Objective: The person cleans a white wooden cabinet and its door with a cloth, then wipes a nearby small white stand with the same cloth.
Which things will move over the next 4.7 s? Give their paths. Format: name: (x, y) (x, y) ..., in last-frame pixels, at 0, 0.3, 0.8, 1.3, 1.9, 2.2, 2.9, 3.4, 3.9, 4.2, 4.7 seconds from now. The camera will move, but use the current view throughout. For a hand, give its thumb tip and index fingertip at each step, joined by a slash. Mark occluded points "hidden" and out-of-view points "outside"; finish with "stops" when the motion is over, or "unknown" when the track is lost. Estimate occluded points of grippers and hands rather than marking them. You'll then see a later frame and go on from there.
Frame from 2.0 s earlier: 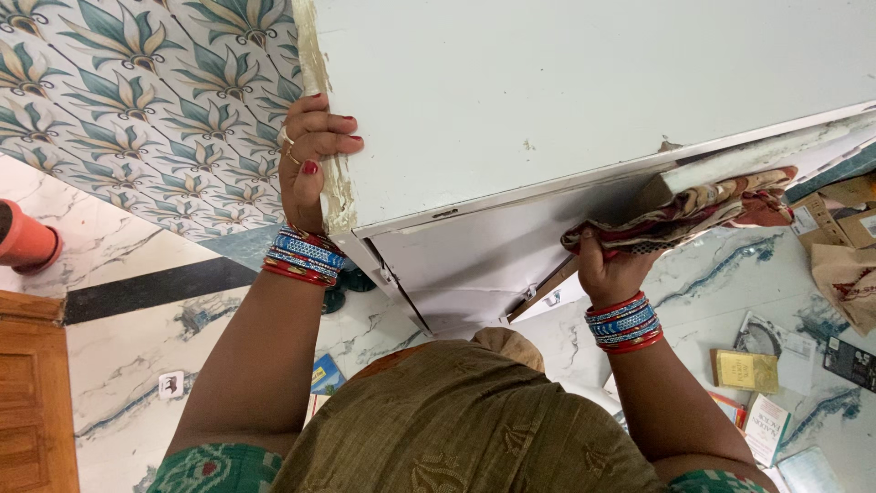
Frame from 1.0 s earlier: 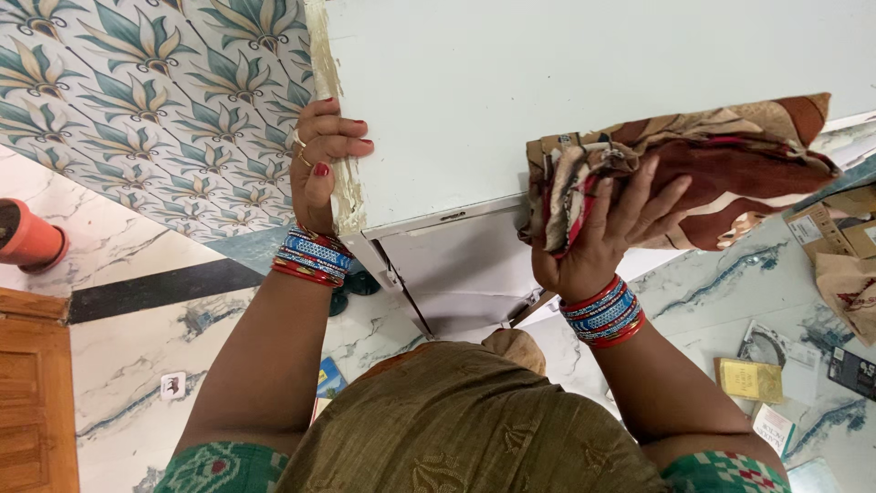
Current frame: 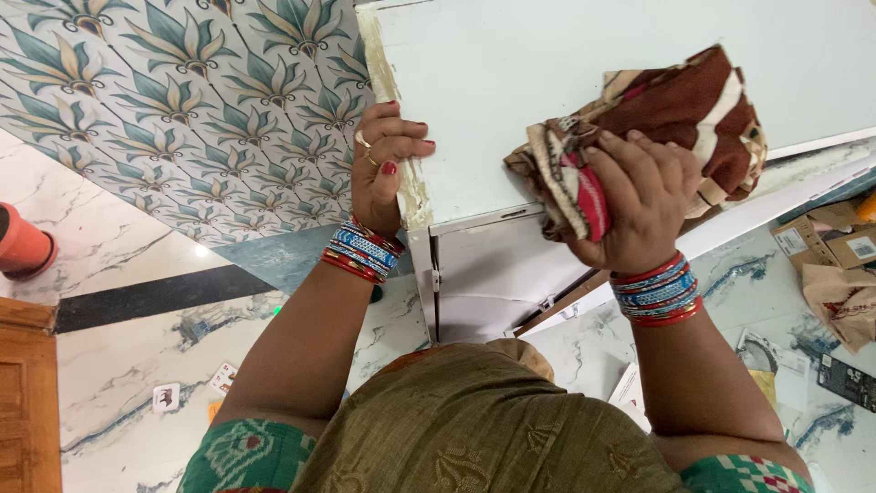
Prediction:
brown, beige and red patterned cloth: (641, 144) (628, 145) (537, 165) (542, 169) (560, 170) (563, 164) (554, 170) (520, 174) (526, 178) (542, 188) (517, 172)
left hand: (396, 163)/(426, 153) (406, 162)/(439, 154) (420, 173)/(454, 152) (423, 187)/(449, 156) (429, 181)/(453, 153) (430, 180)/(452, 152) (403, 58)/(421, 39) (408, 93)/(423, 66) (409, 100)/(424, 68) (399, 105)/(418, 73) (402, 108)/(418, 71)
right hand: (558, 211)/(590, 154) (544, 205)/(581, 151) (442, 249)/(485, 193) (444, 247)/(490, 199) (463, 256)/(498, 198) (474, 256)/(499, 199) (499, 250)/(526, 212) (412, 202)/(467, 151) (460, 220)/(488, 162) (511, 206)/(507, 176) (501, 177)/(513, 167)

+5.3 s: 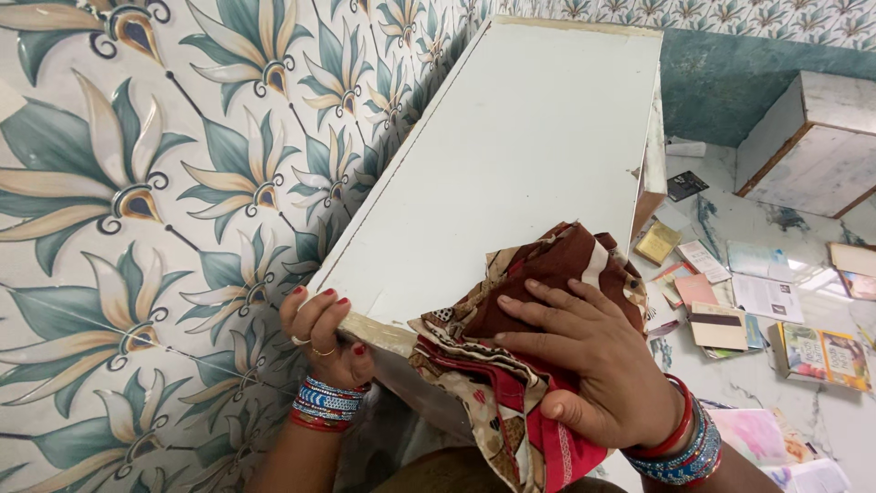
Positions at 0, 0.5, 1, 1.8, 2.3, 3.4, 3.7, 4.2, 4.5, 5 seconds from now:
brown, beige and red patterned cloth: (527, 342) (559, 328) (583, 306) (588, 332) (581, 320) (595, 322) (616, 319) (536, 377) (546, 345) (520, 311)
left hand: (361, 343)/(349, 307) (381, 346)/(363, 309) (408, 335)/(390, 306) (393, 343)/(385, 308) (396, 353)/(393, 316) (388, 355)/(385, 317) (386, 357)/(382, 315) (387, 359)/(382, 317) (384, 359)/(382, 317) (375, 369)/(379, 314)
right hand: (541, 403)/(504, 335) (564, 368)/(538, 318) (526, 389)/(529, 306) (526, 395)/(536, 329) (518, 375)/(536, 314) (520, 390)/(534, 351) (524, 388)/(536, 359) (495, 418)/(481, 392) (483, 392)/(484, 363) (432, 372)/(420, 337)

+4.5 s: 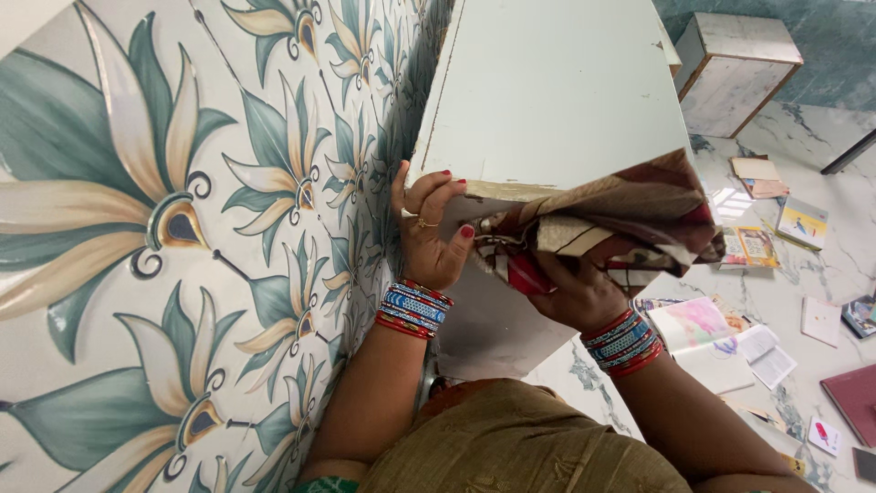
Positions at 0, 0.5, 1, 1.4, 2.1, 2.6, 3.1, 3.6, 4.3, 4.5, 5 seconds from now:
brown, beige and red patterned cloth: (595, 230) (579, 192) (526, 253) (508, 294) (613, 210) (608, 281) (589, 292) (663, 234) (565, 309) (569, 315) (584, 304)
right hand: (531, 282)/(537, 250) (487, 261)/(483, 221) (486, 290)/(474, 276) (508, 323)/(487, 306) (530, 265)/(523, 235) (557, 320)/(557, 301) (557, 325)/(540, 310) (569, 276)/(625, 229) (546, 327)/(532, 304) (548, 337)/(537, 312) (549, 327)/(550, 300)

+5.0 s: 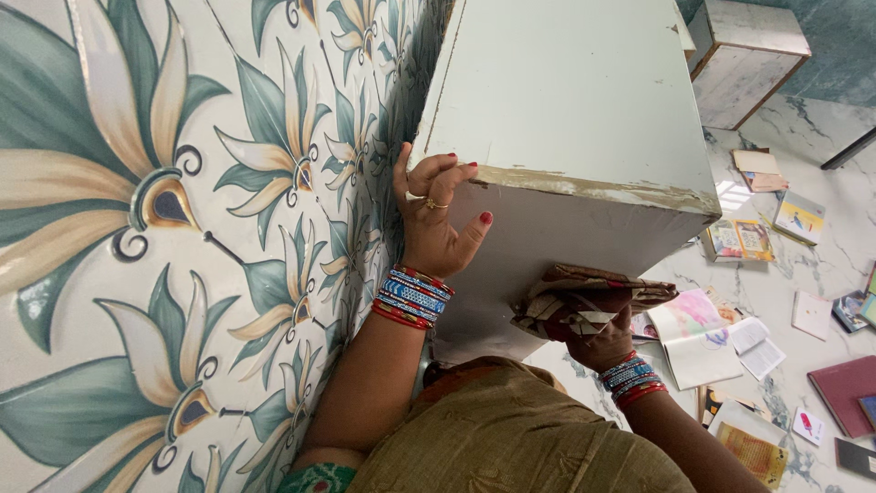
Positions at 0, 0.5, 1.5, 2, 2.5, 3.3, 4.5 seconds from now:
brown, beige and red patterned cloth: (586, 300) (578, 311) (609, 200) (513, 238) (497, 299) (531, 309) (566, 263)
right hand: (550, 323)/(552, 295) (561, 331)/(554, 309) (515, 257)/(531, 219) (474, 272)/(463, 245) (503, 332)/(486, 311) (540, 341)/(522, 325) (518, 295)/(530, 259)

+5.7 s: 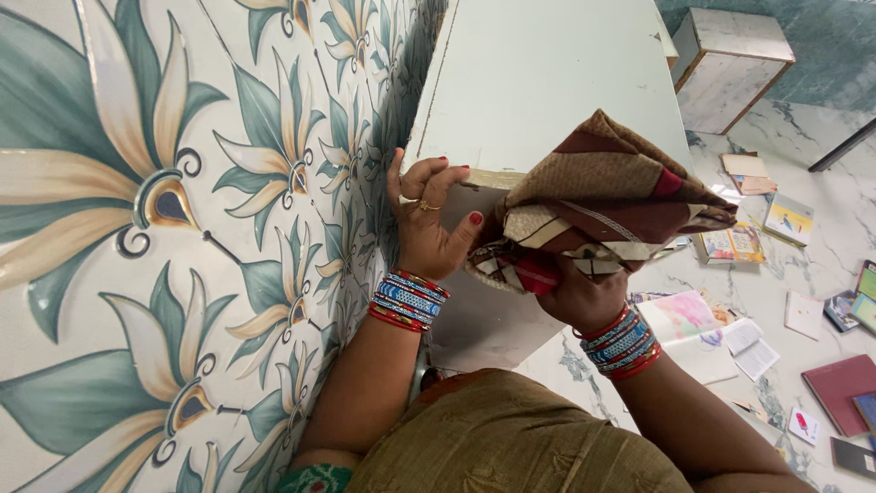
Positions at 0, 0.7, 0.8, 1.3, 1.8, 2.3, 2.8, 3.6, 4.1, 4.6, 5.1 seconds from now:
brown, beige and red patterned cloth: (600, 205) (487, 253) (484, 263) (482, 283) (499, 252) (568, 250) (549, 296) (572, 279) (552, 300) (640, 206) (596, 159)
left hand: (481, 210)/(465, 174) (478, 212)/(461, 172) (479, 214)/(460, 173) (482, 213)/(464, 174) (483, 210)/(464, 173) (484, 208)/(464, 172) (481, 211)/(463, 171) (476, 208)/(458, 171) (478, 206)/(459, 167) (483, 203)/(463, 164) (475, 200)/(448, 150)
right hand: (524, 265)/(531, 233) (463, 292)/(456, 266) (467, 299)/(460, 272) (478, 304)/(461, 277) (491, 288)/(487, 262) (535, 287)/(559, 247) (543, 323)/(548, 292) (538, 309)/(554, 274) (549, 329)/(564, 291) (556, 267)/(591, 217) (557, 220)/(570, 149)

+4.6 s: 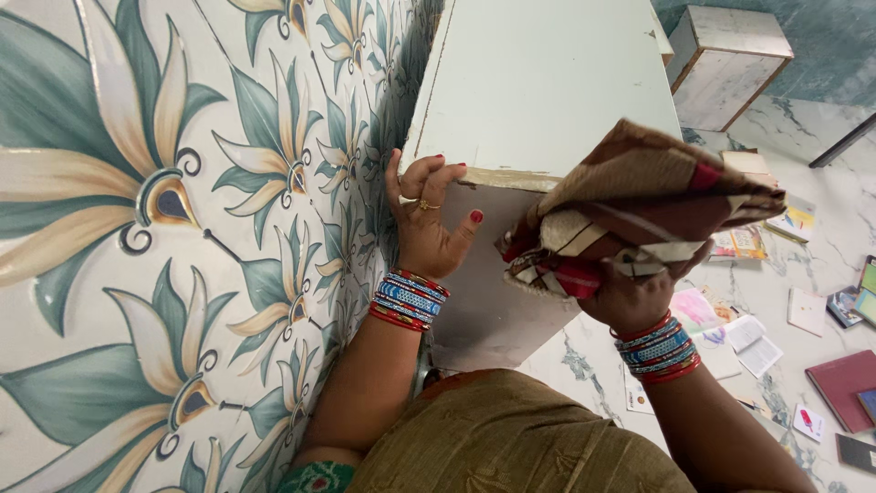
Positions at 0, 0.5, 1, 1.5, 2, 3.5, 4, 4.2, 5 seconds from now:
brown, beige and red patterned cloth: (641, 210) (595, 163) (513, 153) (620, 164) (636, 175) (540, 83) (536, 148) (581, 157) (537, 152)
left hand: (483, 208)/(463, 170) (475, 205)/(448, 156) (458, 215)/(392, 153) (466, 213)/(421, 155) (463, 219)/(422, 158) (474, 226)/(440, 170) (472, 227)/(432, 171) (476, 229)/(429, 168) (463, 226)/(432, 163)
right hand: (558, 271)/(592, 221) (557, 224)/(569, 154) (472, 220)/(463, 154) (603, 227)/(589, 166) (623, 220)/(613, 168) (505, 119)/(529, 63) (531, 238)/(492, 178) (571, 256)/(536, 191) (501, 233)/(481, 174)

